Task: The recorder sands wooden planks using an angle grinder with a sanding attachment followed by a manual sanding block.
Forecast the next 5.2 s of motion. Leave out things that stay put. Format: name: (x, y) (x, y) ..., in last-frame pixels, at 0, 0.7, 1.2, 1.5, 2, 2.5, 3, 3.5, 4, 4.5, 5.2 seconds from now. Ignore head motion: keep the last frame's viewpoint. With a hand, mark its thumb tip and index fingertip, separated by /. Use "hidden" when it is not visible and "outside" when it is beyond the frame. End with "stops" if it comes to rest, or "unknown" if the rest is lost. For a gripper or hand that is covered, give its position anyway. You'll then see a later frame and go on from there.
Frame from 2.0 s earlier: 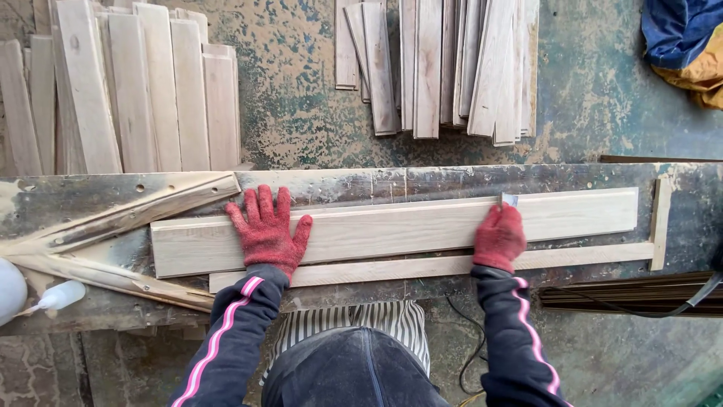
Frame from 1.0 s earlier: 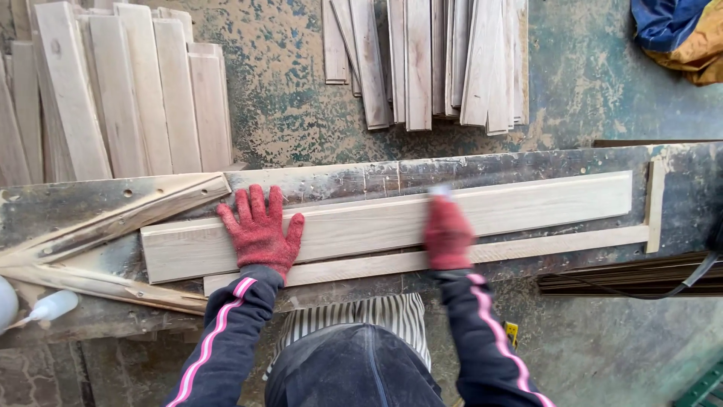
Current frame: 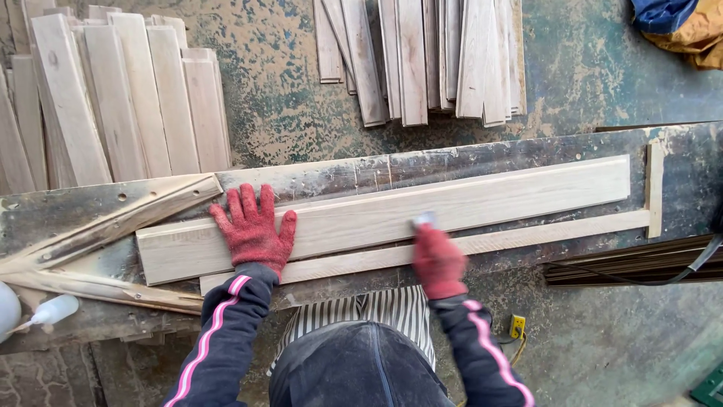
small grey sanding block: (423, 222) (503, 203) (517, 201) (415, 208) (571, 189) (624, 177) (597, 199) (617, 171) (618, 177) (509, 197) (525, 170)
left hand: (293, 212)/(266, 185) (293, 209)/(265, 183) (291, 209)/(262, 181) (297, 207)/(277, 179) (433, 194)/(404, 171) stops
right hand: (419, 232)/(416, 233) (480, 211)/(483, 215) (497, 205)/(499, 208) (420, 220)/(419, 215) (555, 199)/(553, 204) (601, 186)/(604, 189) (587, 196)/(587, 209) (606, 179)/(606, 182) (604, 187)/(608, 185) (517, 211)/(515, 194) (526, 188)/(524, 176)

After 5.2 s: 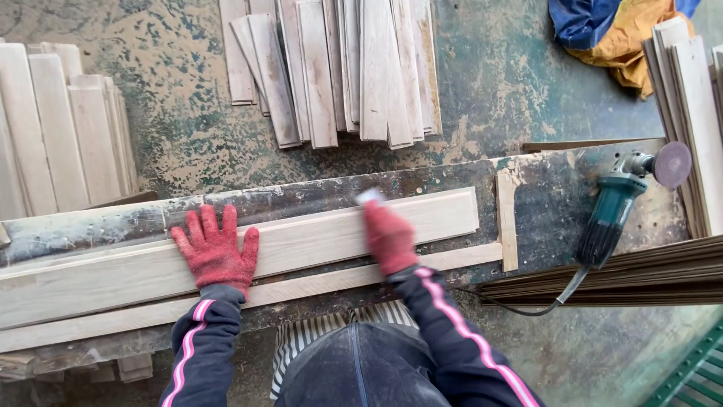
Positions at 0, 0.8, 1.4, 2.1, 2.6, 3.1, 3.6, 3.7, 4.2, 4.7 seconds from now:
small grey sanding block: (369, 198) (420, 235) (364, 247) (386, 222) (286, 242) outside (52, 307) outside (82, 291) outside
left hand: (258, 230)/(231, 207) (255, 229)/(229, 207) (256, 229)/(229, 207) (234, 251)/(187, 241) (105, 343)/(71, 345) outside (8, 353)/outside (10, 352)/outside (17, 357)/outside (18, 350)/(3, 342)
right hand: (371, 216)/(368, 205) (411, 242)/(418, 235) (370, 260)/(371, 254) (386, 238)/(386, 232) (297, 280)/(289, 241) outside (68, 349)/(59, 308) (15, 353)/(1, 317) (121, 320)/(73, 297) (16, 352)/outside

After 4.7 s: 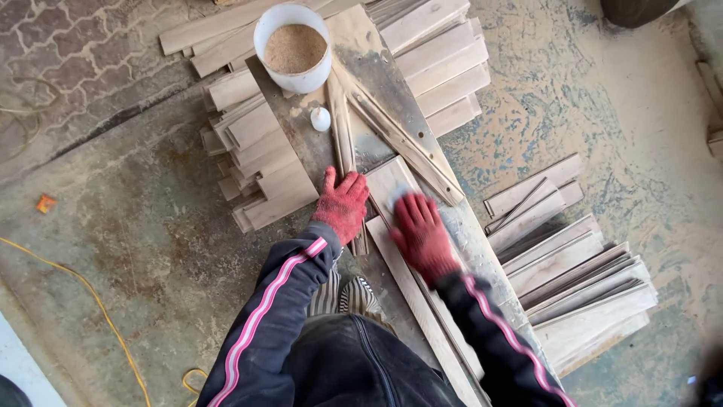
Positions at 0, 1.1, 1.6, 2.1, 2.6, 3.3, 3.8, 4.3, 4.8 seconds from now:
small grey sanding block: (403, 197) (414, 260) (397, 248) (378, 223) (402, 251) (437, 282) (400, 206) (381, 167) (383, 158)
left hand: (365, 206)/(364, 187) (366, 210)/(367, 188) (375, 273)/(374, 242) (372, 271)/(375, 241) (365, 270)/(370, 249) (366, 270)/(372, 243) stops
right hand: (390, 231)/(398, 202) (403, 294)/(408, 264) (396, 275)/(392, 251) (374, 248)/(374, 227) (397, 277)/(394, 251) (427, 301)/(430, 285) (388, 233)/(393, 212) (370, 207)/(381, 177) (366, 192)/(381, 166)

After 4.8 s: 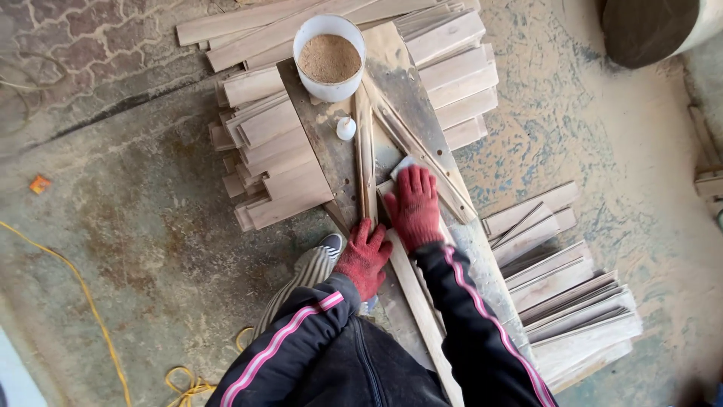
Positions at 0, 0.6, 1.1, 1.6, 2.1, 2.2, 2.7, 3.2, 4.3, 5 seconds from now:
small grey sanding block: (404, 168) (421, 193) (495, 372) (421, 205) (418, 222) (422, 245) (422, 243) (414, 162) (420, 187) (398, 157)
left hand: (382, 274)/(387, 246) (374, 273)/(387, 246) (368, 206)/(377, 182) (378, 172)/(374, 165) (381, 170)/(375, 167) (381, 172)/(374, 168) (383, 166)/(375, 165) (375, 164)/(376, 159) (372, 157)/(372, 152) (375, 153)/(367, 152)
right hand: (385, 200)/(402, 176) (389, 213)/(412, 194) (464, 369)/(484, 369) (386, 206)/(416, 203) (385, 223)/(411, 219) (399, 250)/(419, 243) (402, 245)/(416, 239) (388, 171)/(405, 165) (411, 190)/(407, 191) (394, 170)/(391, 164)

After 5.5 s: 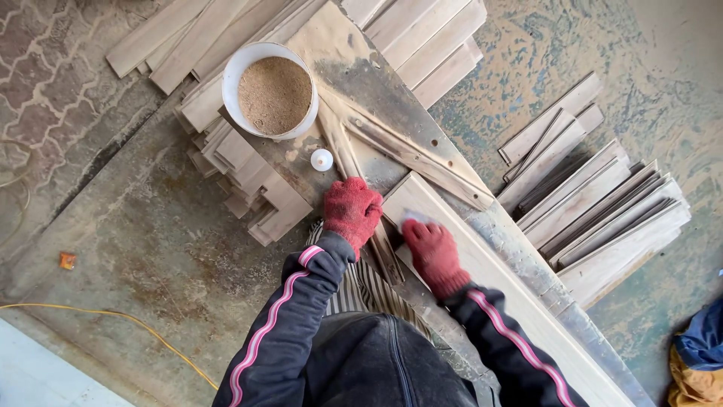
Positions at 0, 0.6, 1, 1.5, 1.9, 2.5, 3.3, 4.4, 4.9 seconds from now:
small grey sanding block: (416, 218) (409, 234) (431, 254) (438, 236) (414, 187) hidden hidden hidden hidden
left hand: (381, 207)/(374, 207) (360, 213)/(365, 204) (373, 215)/(369, 203) (372, 216)/(375, 201) (372, 216)/(378, 200) (367, 212)/(378, 197) (373, 205)/(380, 189) (405, 217)/(386, 189) (419, 228)/(399, 195)
right hand: (412, 233)/(403, 225) (405, 247)/(397, 240) (418, 265)/(414, 259) (421, 249)/(422, 245) (373, 213)/(403, 191) (394, 240)/(431, 219) (459, 266)/(486, 257) (485, 319)/(510, 293) (508, 345)/(522, 318)

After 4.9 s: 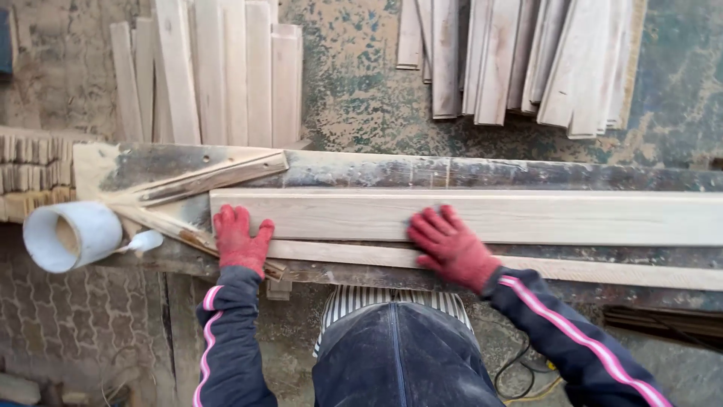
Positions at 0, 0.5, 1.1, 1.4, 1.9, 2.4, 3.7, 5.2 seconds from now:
small grey sanding block: hidden hidden (411, 216) (344, 206) (389, 217) (433, 231) hidden (244, 188)
left hand: (272, 223)/(244, 210) (269, 222)/(244, 207) (271, 229)/(243, 208) (273, 228)/(241, 208) (272, 229)/(244, 208) (271, 235)/(245, 209) (261, 230)/(237, 213) (220, 220)/(223, 206)
right hand: (414, 262)/(407, 228) (409, 259)/(408, 228) (384, 256)/(384, 226) (315, 251)/(312, 219) (352, 256)/(354, 226) (398, 266)/(403, 237) (265, 228)/(258, 201) (230, 228)/(223, 199)

